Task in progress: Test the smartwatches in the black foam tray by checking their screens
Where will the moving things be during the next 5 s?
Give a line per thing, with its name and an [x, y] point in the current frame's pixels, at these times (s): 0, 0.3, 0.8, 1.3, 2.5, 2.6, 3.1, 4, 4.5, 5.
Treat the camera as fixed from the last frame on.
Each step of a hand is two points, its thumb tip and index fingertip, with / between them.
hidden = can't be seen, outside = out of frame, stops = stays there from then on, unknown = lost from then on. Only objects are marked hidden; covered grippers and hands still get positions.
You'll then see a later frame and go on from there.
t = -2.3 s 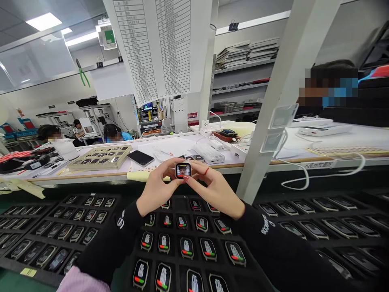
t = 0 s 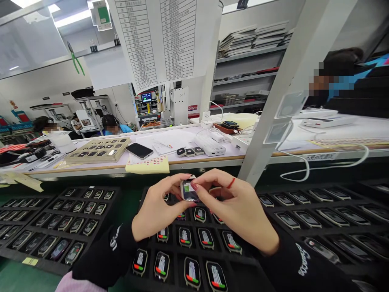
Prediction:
smartwatch: [190, 190] [191, 190] [191, 191] [190, 192] [182, 193] [179, 193] [179, 196] [172, 188] stops
black foam tray of smartwatches: [186, 232] [186, 232] [186, 232] [186, 232] [186, 232] [186, 232] [186, 232] [177, 216] stops
left hand: [196, 204]/[192, 177] [195, 204]/[192, 177] [196, 206]/[193, 178] [193, 207]/[191, 180] [137, 207]/[138, 197] [132, 214]/[134, 205] [127, 239]/[129, 237] [123, 239]/[129, 228] [131, 251]/[123, 234] [137, 247]/[129, 229]
right hand: [196, 184]/[193, 188] [197, 184]/[194, 187] [200, 184]/[201, 185] [190, 196]/[181, 184] [177, 200]/[177, 190] [176, 200]/[175, 192] [202, 193]/[202, 195] [219, 201]/[212, 202] [223, 260]/[203, 245] [205, 267]/[185, 247]

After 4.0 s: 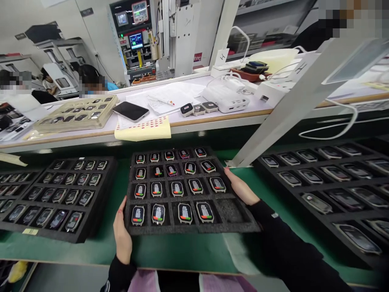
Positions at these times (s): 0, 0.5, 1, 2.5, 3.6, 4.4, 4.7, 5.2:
left hand: [119, 210]/[126, 197] [129, 219]/[119, 205] [135, 216]/[125, 199] [140, 207]/[135, 192] [123, 209]/[131, 203] [123, 205]/[121, 191] [127, 197]/[127, 190] [128, 194]/[127, 186]
right hand: [222, 165]/[212, 165] [227, 224]/[207, 213] [207, 231]/[187, 216] [159, 206]/[152, 196] [185, 205]/[174, 201] [222, 193]/[214, 175] [208, 196]/[196, 182] [236, 196]/[226, 179]

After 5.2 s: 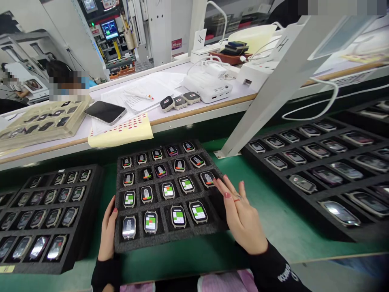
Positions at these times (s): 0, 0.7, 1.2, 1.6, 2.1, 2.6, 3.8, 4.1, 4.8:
smartwatch: [157, 153] [157, 153] [157, 153] [156, 154] [161, 162] [161, 165] stops
black foam tray of smartwatches: [166, 182] [166, 182] [166, 182] [166, 183] [170, 194] [172, 198] stops
left hand: [116, 207]/[115, 197] [144, 218]/[146, 200] [134, 212]/[130, 190] unknown
right hand: [228, 195]/[216, 177] [225, 190]/[218, 171] [229, 188]/[220, 171] [226, 179]/[214, 175] [237, 199]/[226, 191] [236, 196]/[224, 186] [221, 186]/[208, 187] [213, 190]/[199, 186] [178, 195]/[166, 189]

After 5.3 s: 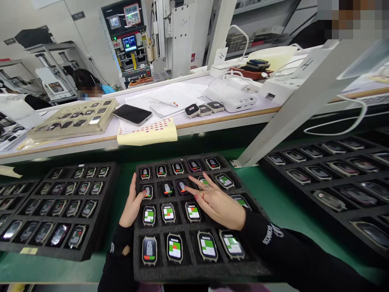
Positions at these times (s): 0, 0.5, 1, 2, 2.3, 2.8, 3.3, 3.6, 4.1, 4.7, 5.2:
left hand: [143, 189]/[135, 174] [145, 195]/[135, 174] [147, 194]/[137, 174] [144, 185]/[143, 173] [145, 192]/[139, 173] [146, 187]/[147, 175] [145, 186]/[142, 172] [145, 187]/[144, 173] [144, 186]/[142, 173] [144, 186]/[142, 173] [142, 186]/[139, 172]
right hand: [196, 195]/[182, 194] [180, 197]/[165, 193] [179, 189]/[166, 184] [180, 174]/[171, 172] [193, 169]/[182, 164] [195, 169]/[183, 163] [195, 168]/[183, 162] [200, 165]/[188, 159] [215, 158]/[202, 153] [224, 154]/[211, 149] [225, 163]/[215, 164]

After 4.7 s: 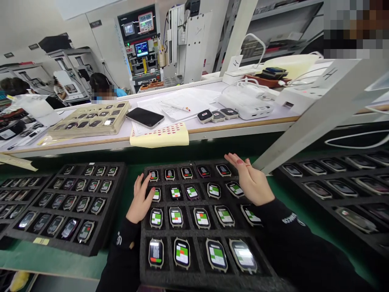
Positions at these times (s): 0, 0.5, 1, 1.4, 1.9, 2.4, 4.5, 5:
right hand: [238, 161]/[223, 155] [237, 170]/[226, 170] [237, 172]/[224, 174] [239, 170]/[227, 170] [236, 171]/[225, 169] [236, 170]/[228, 168] unknown

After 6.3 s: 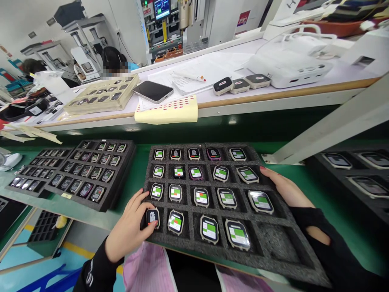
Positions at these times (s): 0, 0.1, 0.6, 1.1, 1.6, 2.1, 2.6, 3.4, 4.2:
left hand: [151, 221]/[154, 213] [152, 223]/[154, 214] [148, 214]/[155, 209] [143, 172]/[143, 164] [146, 161]/[147, 156] stops
right hand: [257, 170]/[252, 169] [258, 169]/[252, 168] [258, 169]/[254, 167] [257, 168]/[252, 166] [266, 164]/[261, 158] [190, 163]/[178, 146] [189, 157]/[178, 148] [217, 149]/[203, 144] [205, 155]/[193, 151]

